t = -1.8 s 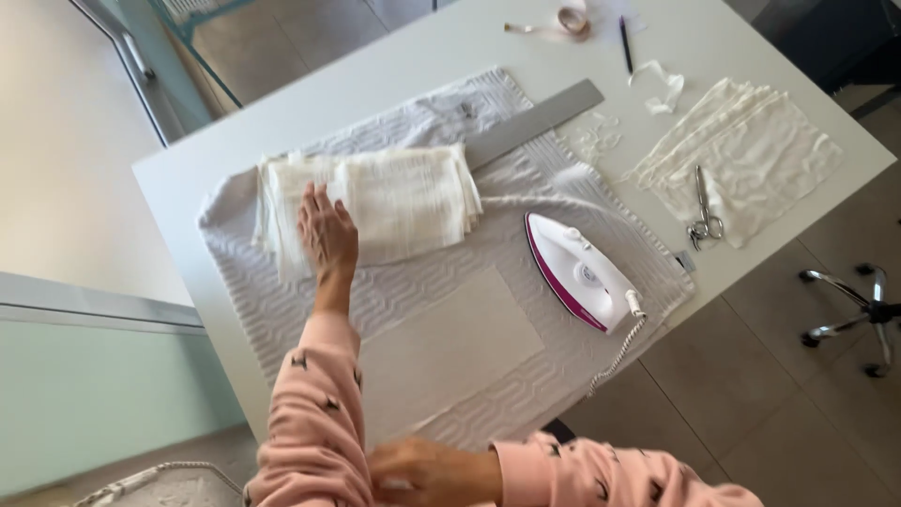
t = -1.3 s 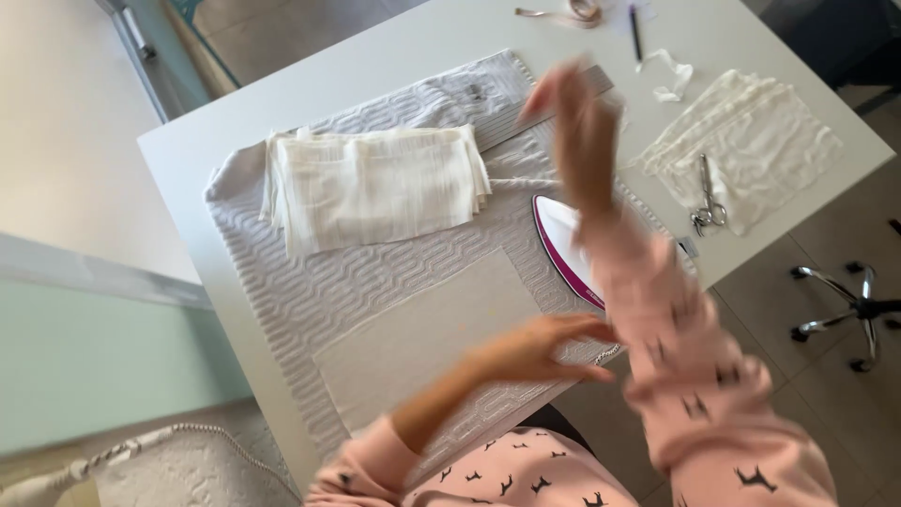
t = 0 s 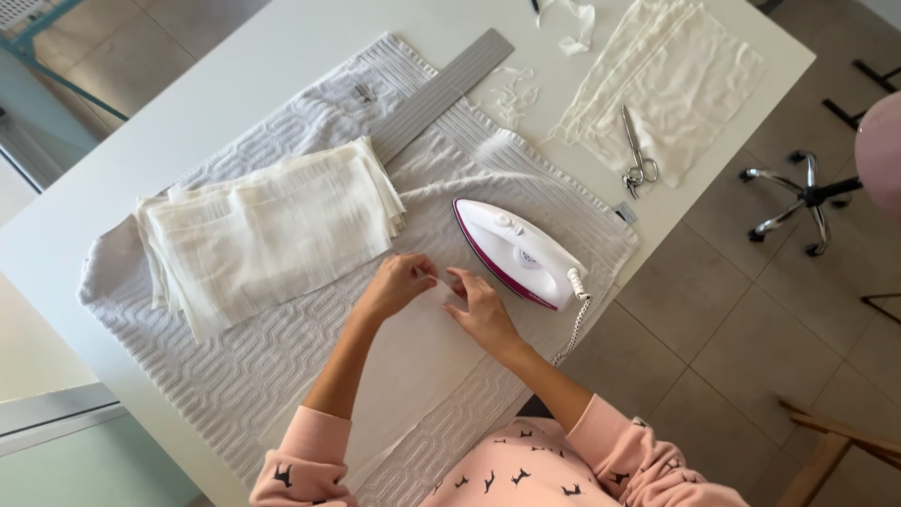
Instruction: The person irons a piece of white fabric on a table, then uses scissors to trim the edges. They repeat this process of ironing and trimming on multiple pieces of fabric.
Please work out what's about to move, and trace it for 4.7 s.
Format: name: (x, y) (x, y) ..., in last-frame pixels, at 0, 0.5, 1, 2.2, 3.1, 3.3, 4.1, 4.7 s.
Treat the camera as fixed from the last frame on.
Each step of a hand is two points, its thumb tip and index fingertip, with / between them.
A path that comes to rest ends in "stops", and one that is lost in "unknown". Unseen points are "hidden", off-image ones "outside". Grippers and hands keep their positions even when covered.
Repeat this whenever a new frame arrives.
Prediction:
white and magenta iron: (518, 253) (518, 253) (518, 253) (533, 279) (558, 378) (549, 371) (516, 344) (513, 339)
white fabric rectangle: (401, 363) (407, 364) (405, 365) (374, 391) (374, 391) (374, 391) (369, 387) (368, 377)
left hand: (434, 285)/(432, 278) (433, 274)/(437, 273) (427, 274)/(439, 274) (488, 328)/(434, 268) (487, 327)/(432, 268) (468, 306)/(430, 269) (418, 277)/(416, 279) (417, 275)/(415, 265)
right hand: (448, 311)/(450, 274) (486, 339)/(491, 329) (495, 338)/(494, 336) (523, 274)/(550, 280) (550, 389)/(578, 390) (540, 384)/(567, 385) (503, 348)/(530, 351) (497, 344)/(528, 349)

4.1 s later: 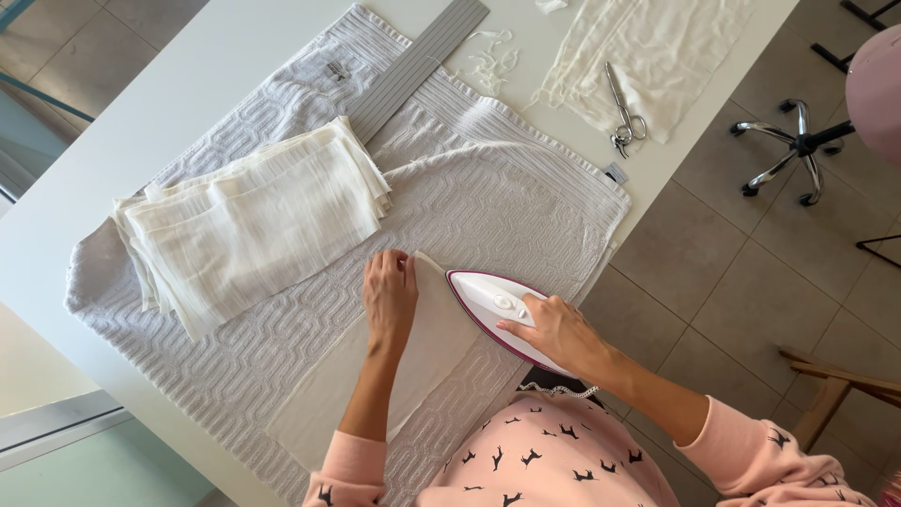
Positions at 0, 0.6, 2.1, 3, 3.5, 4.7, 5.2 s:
white and magenta iron: (512, 317) (509, 312) (511, 328) (477, 303) (458, 287) (455, 292) (542, 261)
left hand: (409, 258)/(407, 260) (407, 256)/(404, 246) (414, 282)/(413, 253) (398, 295)/(384, 261) (428, 300)/(401, 269) (409, 301)/(389, 269) (429, 281)/(394, 265)
right hand: (499, 322)/(527, 322) (493, 318)/(525, 320) (497, 330)/(530, 327) (461, 301)/(496, 299) (440, 284)/(478, 283) (443, 284)/(477, 283) (530, 253)/(565, 251)

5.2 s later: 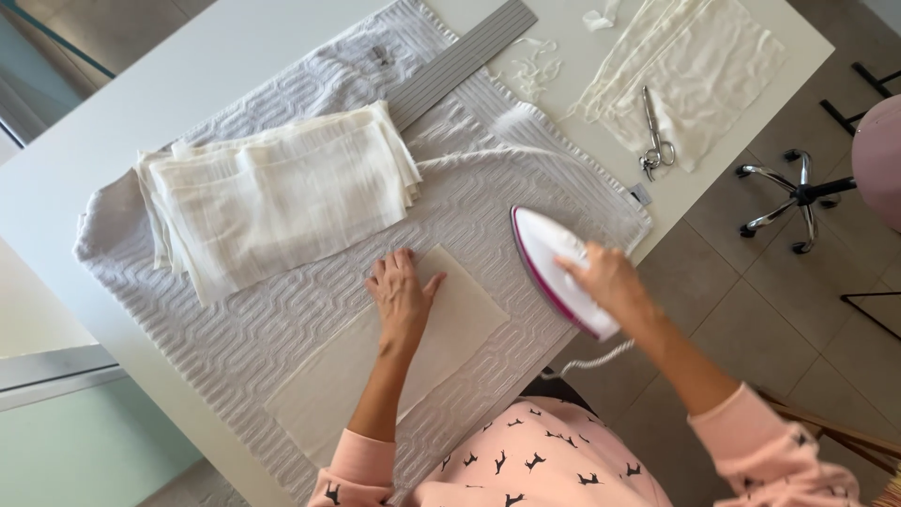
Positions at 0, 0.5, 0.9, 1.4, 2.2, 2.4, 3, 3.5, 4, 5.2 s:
white and magenta iron: (563, 270) (579, 245) (579, 245) (579, 245) (579, 245) (579, 245) (579, 245) (579, 245) (579, 245) (542, 298)
white fabric rectangle: (387, 358) (391, 363) (401, 408) (400, 407) (363, 319) (368, 314) (369, 312) (367, 312) (370, 314) (371, 307)
left hand: (447, 276)/(414, 257) (448, 281)/(437, 270) (409, 365)/(401, 315) (275, 391)/(201, 349) (310, 311)/(288, 306) (438, 402)/(434, 395) (487, 367)/(478, 353) (483, 357)/(486, 348) (482, 359)/(490, 344) (461, 379)/(455, 379)
right hand: (553, 262)/(585, 264) (459, 308)/(468, 262) (472, 368)/(478, 356) (360, 298)/(347, 262) (362, 265)/(348, 253) (471, 350)/(463, 349) (489, 346)/(490, 340) (492, 338)/(493, 331) (576, 231)/(601, 204) (551, 321)/(555, 293)

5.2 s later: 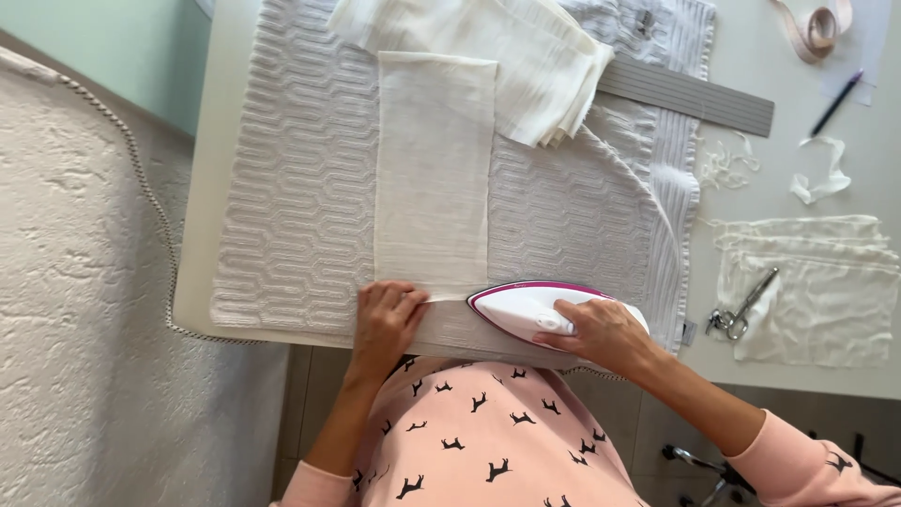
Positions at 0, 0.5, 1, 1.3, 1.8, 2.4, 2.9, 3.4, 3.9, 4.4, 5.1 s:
white and magenta iron: (552, 314) (530, 314) (503, 310) (485, 309) (457, 307) (480, 312) (527, 316) (506, 311) (424, 302) (423, 298) (552, 298)
left hand: (430, 301)/(426, 295) (388, 298)/(381, 297) (384, 295)/(372, 298) (382, 295)/(370, 294) (326, 279)/(329, 265) (369, 325)/(365, 292) (386, 328)/(384, 298) (377, 325)/(370, 295) (290, 265)/(279, 228) (277, 260)/(260, 215) (393, 298)/(362, 289)
right hand: (541, 336)/(564, 323) (516, 334)/(538, 321) (489, 333)/(509, 319) (465, 333)/(487, 316) (429, 334)/(456, 319) (455, 336)/(484, 321) (507, 335)/(533, 323) (482, 335)/(507, 320) (389, 330)/(418, 307) (383, 320)/(414, 301) (529, 293)/(559, 297)

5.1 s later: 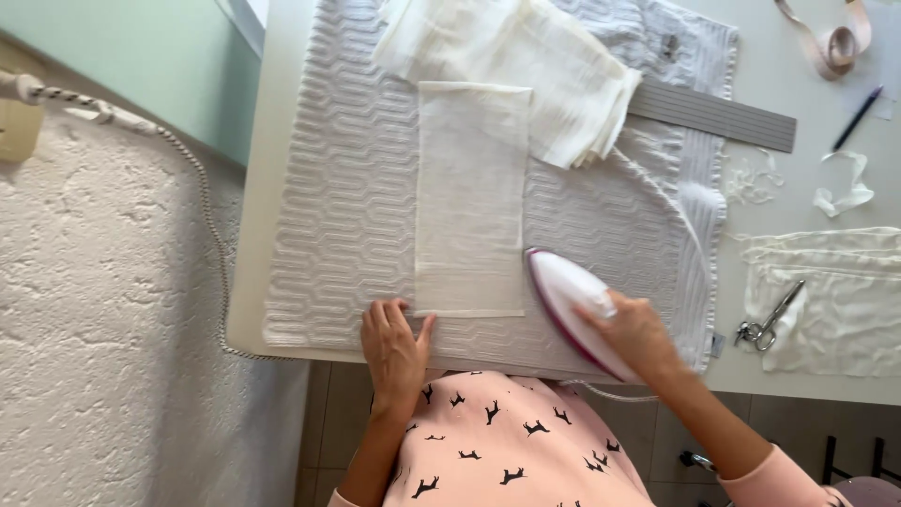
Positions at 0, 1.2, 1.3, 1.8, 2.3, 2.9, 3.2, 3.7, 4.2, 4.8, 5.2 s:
white and magenta iron: (584, 313) (663, 305) stops
white fabric rectangle: (472, 200) (446, 179) (454, 136) (500, 61) (523, 72) stops
white fabric rectangle: (831, 321) (831, 321) (831, 321) (831, 321) (831, 321) (815, 323) (800, 319) outside (794, 303) (424, 348) (471, 284)
metal scissors: (769, 321) (769, 321) (769, 321) (769, 321) (756, 326) (781, 349) (811, 382) outside outside (604, 336) (608, 208)
left hand: (436, 317)/(407, 309) (371, 233)/(362, 234) (351, 171)/(346, 163) outside (763, 261)/(770, 260) (748, 275)/(743, 273) (759, 285)/(769, 267) outside (762, 195)/(815, 187) (331, 321)/(334, 318) (341, 276)/(348, 279)
right hand: (570, 311)/(597, 314) (545, 42)/(546, 38) (594, 54)/(595, 50) (638, 96)/(644, 93) (746, 329)/(762, 338) (778, 344)/(775, 347) (798, 378)/(795, 367) outside (869, 336)/(859, 328) (564, 327)/(563, 317) (588, 204)/(595, 198)

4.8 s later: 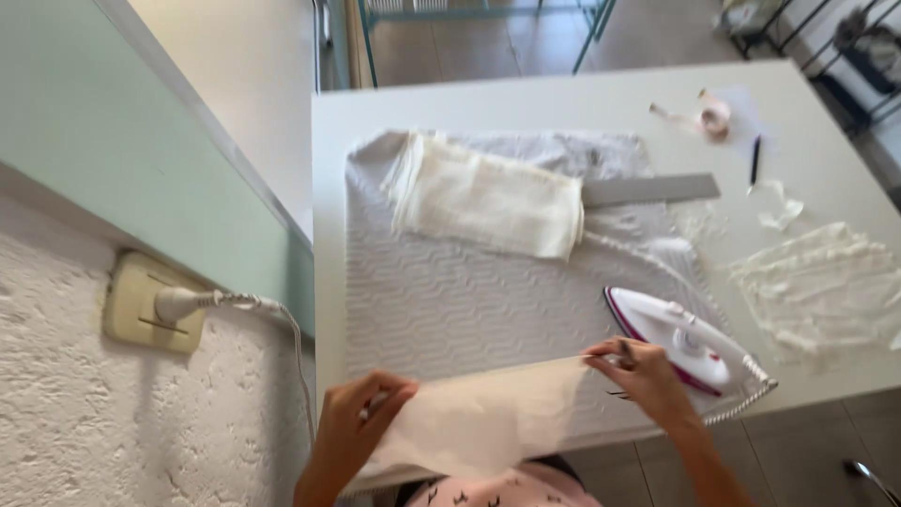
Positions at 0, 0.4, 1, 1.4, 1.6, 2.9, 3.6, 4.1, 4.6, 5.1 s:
white and magenta iron: (681, 342) (681, 342) (681, 342) (681, 342) (681, 342) (680, 334) (678, 323) (687, 324) stops
white fabric rectangle: (486, 415) (508, 361) (486, 339) (491, 334) (489, 333) (493, 311) (493, 311) (479, 334) (498, 357) (500, 352)
metal scissors: (624, 361) (585, 265) (477, 297) (426, 403) (418, 393) (530, 332) (530, 332) (530, 332) (530, 332) (539, 357)
left hand: (414, 393)/(415, 393) (404, 378)/(409, 381) (380, 368)/(380, 365) (379, 365)/(378, 365) (379, 366)/(378, 365) (689, 225)/(712, 212) (441, 408)/(410, 407) (444, 410)/(434, 413) (448, 440)/(442, 444) (525, 357)/(522, 328)
right hand: (591, 366)/(588, 358) (572, 269)/(575, 264) (471, 290)/(472, 298) (422, 419)/(428, 417) (414, 409)/(418, 407) (702, 346)/(706, 321) (642, 304)/(648, 277) (562, 301)/(566, 295) (585, 331)/(589, 324) (539, 365)/(536, 340)

